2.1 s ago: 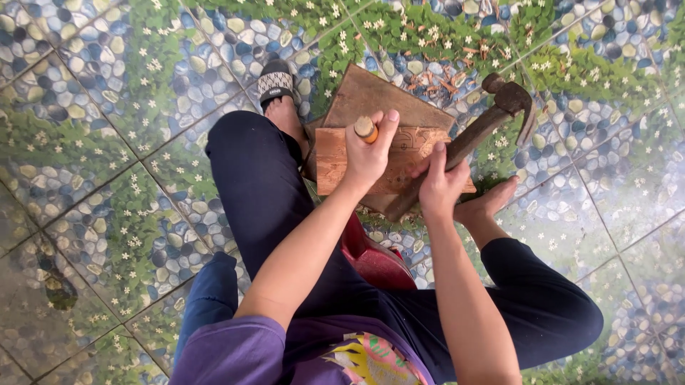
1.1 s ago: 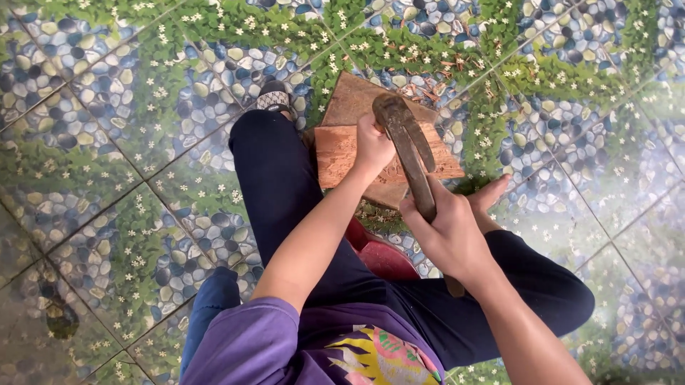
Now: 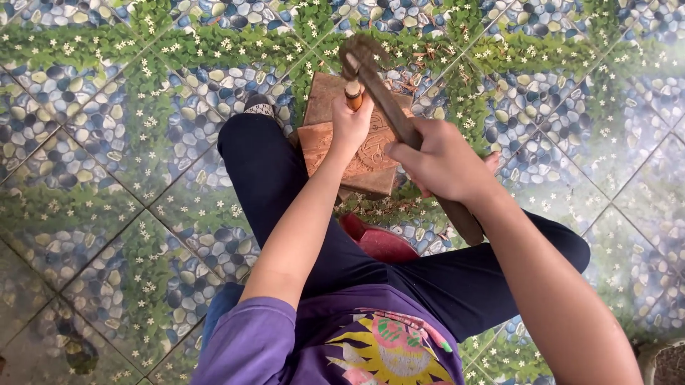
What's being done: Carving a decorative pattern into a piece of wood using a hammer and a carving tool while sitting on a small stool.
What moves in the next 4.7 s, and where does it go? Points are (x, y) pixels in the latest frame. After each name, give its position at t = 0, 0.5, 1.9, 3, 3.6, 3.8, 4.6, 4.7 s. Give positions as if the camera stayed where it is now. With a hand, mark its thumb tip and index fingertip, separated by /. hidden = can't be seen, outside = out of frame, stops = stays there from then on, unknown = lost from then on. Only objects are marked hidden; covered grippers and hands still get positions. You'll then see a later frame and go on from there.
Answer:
claw hammer with dark wooden handle: (401, 123) (398, 126) (447, 98) (465, 104) (495, 113) (495, 122) (468, 114) (476, 97)
carving chisel with orange handle: (353, 104) (359, 101) (391, 84) (407, 79) (334, 97) (321, 87) (381, 93) (387, 94)
left hand: (369, 93)/(372, 104) (374, 92)/(373, 110) (404, 87)/(398, 104) (417, 90)/(409, 100) (353, 75)/(356, 93) (338, 66)/(338, 95) (401, 90)/(394, 104) (405, 91)/(396, 107)
right hand: (398, 153)/(406, 166) (391, 153)/(401, 169) (425, 115)/(439, 140) (442, 107)/(449, 138) (478, 116)/(475, 134) (482, 124)/(474, 140) (451, 128)/(456, 151) (451, 125)/(463, 151)

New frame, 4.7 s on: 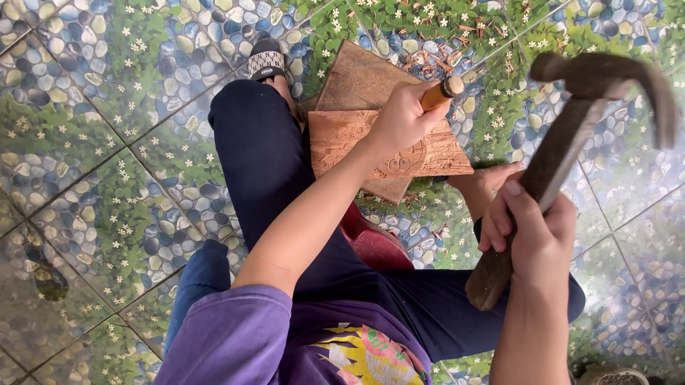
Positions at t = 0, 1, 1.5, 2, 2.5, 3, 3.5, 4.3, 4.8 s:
claw hammer with dark wooden handle: (552, 160) (488, 167) (502, 150) (542, 157) (598, 156) (516, 149) (490, 168) (545, 177) (553, 170)
carving chisel with orange handle: (428, 102) (426, 91) (429, 89) (430, 90) (430, 93) (431, 92) (431, 95) (375, 70) (437, 88)
left hand: (451, 103)/(435, 120) (445, 99)/(429, 113) (447, 92)/(426, 111) (445, 95)/(425, 115) (444, 98)/(424, 114) (443, 99)/(424, 113) (442, 109)/(423, 123) (404, 47)/(400, 76) (469, 93)/(446, 105)
right hand: (507, 185)/(513, 221) (460, 164)/(478, 201) (466, 157)/(481, 198) (502, 162)/(514, 199) (536, 167)/(533, 193) (472, 165)/(481, 199) (458, 180)/(465, 220) (511, 192)/(514, 213) (519, 184)/(516, 199)

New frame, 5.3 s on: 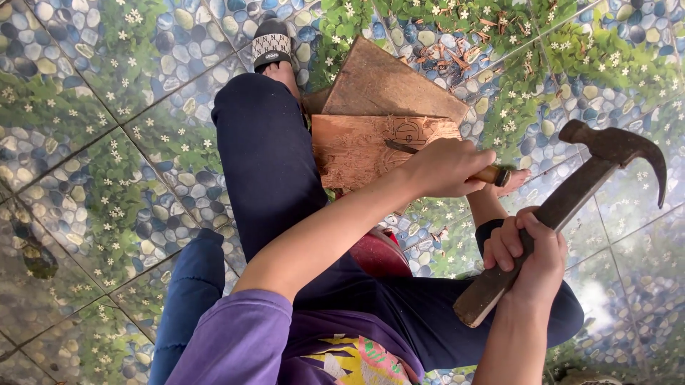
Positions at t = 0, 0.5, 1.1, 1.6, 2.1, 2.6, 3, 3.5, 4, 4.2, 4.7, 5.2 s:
claw hammer with dark wooden handle: (560, 209) (540, 256) (509, 243) (544, 252) (584, 265) (519, 242) (511, 238) (510, 237) (591, 255) (496, 223) (537, 247) (611, 284)
carving chisel with orange handle: (449, 161) (450, 159) (442, 158) (435, 153) (433, 146) (430, 142) (430, 142) (427, 138) (424, 139) (422, 137) (423, 140) (424, 144)
left hand: (480, 183)/(478, 167) (470, 167)/(463, 175) (461, 168)/(456, 174) (460, 171)/(456, 166) (454, 159)/(450, 158) (454, 154)/(448, 156) (454, 154)/(449, 155) (448, 148)/(447, 150) (447, 149)/(444, 150) (444, 146)/(437, 151) (444, 146)/(441, 154) (444, 151)/(440, 160)
right hand: (526, 218)/(521, 229) (502, 258)/(493, 268) (481, 249)/(475, 259) (523, 256)/(510, 261) (560, 261)/(543, 264) (504, 241)/(491, 250) (492, 237)/(478, 249) (494, 240)/(481, 254) (574, 252)/(550, 261) (486, 224)/(473, 243) (518, 251)/(509, 274) (607, 270)/(579, 277)

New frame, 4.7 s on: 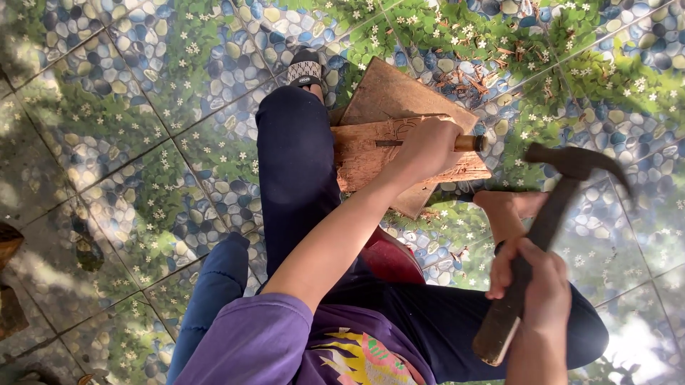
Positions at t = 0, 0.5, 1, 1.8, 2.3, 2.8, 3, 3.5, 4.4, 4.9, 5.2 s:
claw hammer with dark wooden handle: (537, 237) (609, 270) (563, 255) (590, 233) (493, 181) (504, 187) (507, 205) (456, 137) (449, 131) stops
carving chisel with orange handle: (432, 143) (433, 146) (434, 142) (430, 162) (347, 128) (376, 123) (363, 130) (367, 126) (363, 131) (362, 121) (366, 120)
carved reddish wood plank: (405, 153) (405, 153) (405, 153) (405, 153) (405, 153) (405, 153) (416, 153) (418, 149) (414, 144) stops
left hand: (452, 149)/(449, 156) (452, 154)/(447, 160) (449, 148)/(446, 155) (449, 171)/(450, 169) (362, 95)/(358, 134) (394, 134)/(395, 137) (376, 142)/(383, 146) (378, 137)/(384, 139) (385, 133)/(392, 127) (374, 124)/(392, 121) (380, 129)/(388, 120)
right hand: (519, 241)/(510, 263) (605, 258)/(577, 264) (557, 242)/(536, 252) (585, 219)/(565, 229) (484, 175)/(471, 188) (495, 180)/(484, 195) (490, 199)/(481, 213) (427, 141)/(415, 167) (427, 140)/(418, 159) (427, 138)/(416, 160) (424, 137)/(411, 159)

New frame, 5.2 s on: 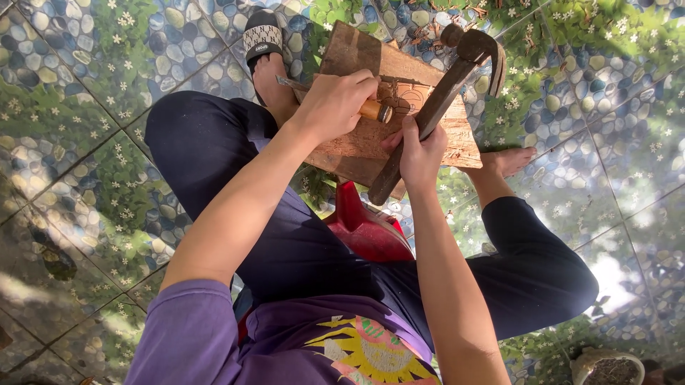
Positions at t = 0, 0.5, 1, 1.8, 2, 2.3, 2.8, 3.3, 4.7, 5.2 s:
carving chisel with orange handle: (339, 99) (341, 100) (340, 102) (338, 93) (329, 95) (339, 95) (344, 101) (341, 108) (337, 81) (332, 99)
left hand: (356, 108)/(364, 97) (358, 103)/(366, 96) (366, 103)/(369, 98) (378, 97)/(359, 101) (363, 101)/(358, 94) (376, 105)/(362, 99) (370, 118)/(365, 105) (358, 127)/(367, 107) (374, 83)/(366, 77) (366, 107)/(359, 99)

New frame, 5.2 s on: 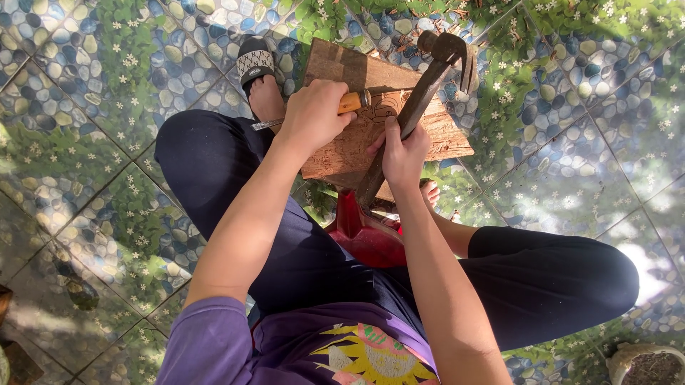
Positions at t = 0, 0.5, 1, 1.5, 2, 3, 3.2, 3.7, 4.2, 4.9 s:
claw hammer with dark wooden handle: (412, 110) (412, 109) (413, 109) (414, 109) (412, 111) (416, 111) (454, 135) (515, 199) (503, 210) (490, 212)
carving chisel with orange handle: (316, 111) (324, 114) (327, 124) (317, 107) (318, 113) (388, 73) (421, 105) (434, 130) (431, 129) (426, 124)
left hand: (348, 116)/(341, 108) (344, 124)/(353, 115) (340, 131)/(349, 124) (341, 109)/(341, 103) (347, 115)/(341, 110) (424, 61)/(422, 78) (454, 98)/(429, 108) (455, 138)/(454, 136) (452, 141)/(454, 132) (442, 132)/(445, 131)
right hand: (389, 121)/(376, 147) (389, 119)/(376, 147) (391, 119)/(383, 143) (390, 121)/(379, 152) (389, 120)/(381, 148) (411, 109)/(379, 146) (431, 132)/(417, 146) (485, 198)/(473, 220) (480, 217)/(475, 234) (461, 218)/(469, 245)

